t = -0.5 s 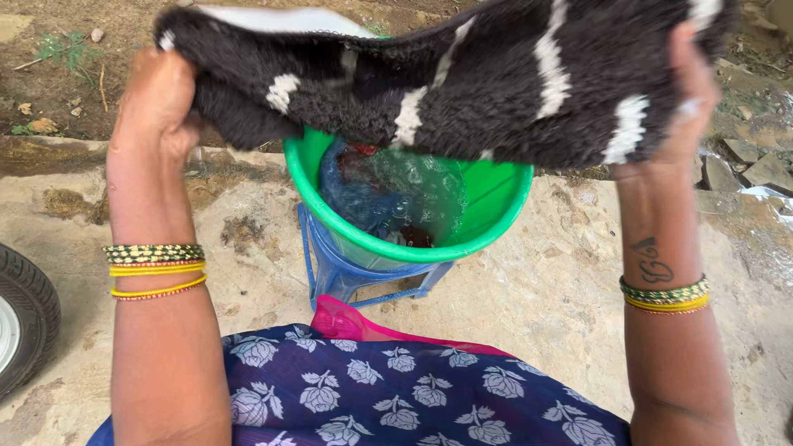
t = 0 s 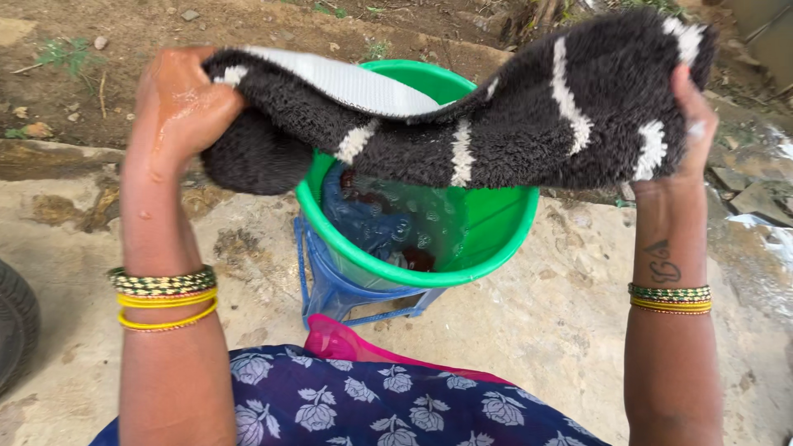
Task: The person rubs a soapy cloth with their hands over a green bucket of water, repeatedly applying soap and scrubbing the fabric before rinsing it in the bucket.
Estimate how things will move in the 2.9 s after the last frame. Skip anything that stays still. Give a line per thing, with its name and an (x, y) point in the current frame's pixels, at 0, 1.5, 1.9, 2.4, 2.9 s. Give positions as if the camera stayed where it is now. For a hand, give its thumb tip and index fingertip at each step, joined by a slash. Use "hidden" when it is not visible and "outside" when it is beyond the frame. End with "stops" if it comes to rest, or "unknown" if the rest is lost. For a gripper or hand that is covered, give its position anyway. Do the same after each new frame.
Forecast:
dark fluffy mat with white stripes: (458, 124) (441, 110) (413, 98) (413, 107) (406, 98)
left hand: (220, 84)/(230, 78) (463, 132)/(451, 122) (408, 137)/(419, 122) (395, 132)/(419, 85) (418, 164)/(434, 98)
right hand: (677, 70)/(646, 65) (459, 143)/(465, 140) (489, 68)/(494, 92) (487, 149)/(499, 143) (489, 136)/(486, 117)

